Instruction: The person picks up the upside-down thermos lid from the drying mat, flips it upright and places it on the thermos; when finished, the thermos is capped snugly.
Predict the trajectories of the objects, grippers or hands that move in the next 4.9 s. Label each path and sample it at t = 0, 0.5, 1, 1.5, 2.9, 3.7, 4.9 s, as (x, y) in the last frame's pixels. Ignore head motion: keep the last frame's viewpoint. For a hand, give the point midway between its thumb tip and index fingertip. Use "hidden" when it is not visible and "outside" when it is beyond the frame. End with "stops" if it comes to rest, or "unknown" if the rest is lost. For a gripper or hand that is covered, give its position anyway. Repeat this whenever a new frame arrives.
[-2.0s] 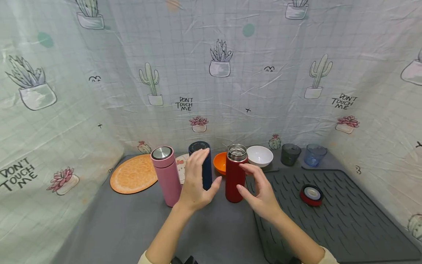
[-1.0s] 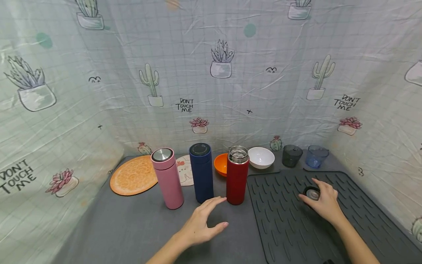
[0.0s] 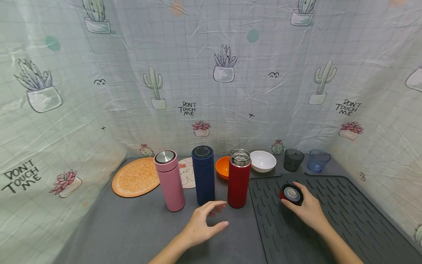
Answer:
red thermos lid with steel top: (291, 194) (264, 198) (235, 211) (225, 217) (229, 214) (249, 162) (243, 150)
left hand: (225, 213) (224, 211) (225, 212) (223, 216) (225, 216) (225, 182) (237, 173)
right hand: (288, 191) (259, 196) (228, 210) (219, 217) (224, 213) (242, 160) (239, 150)

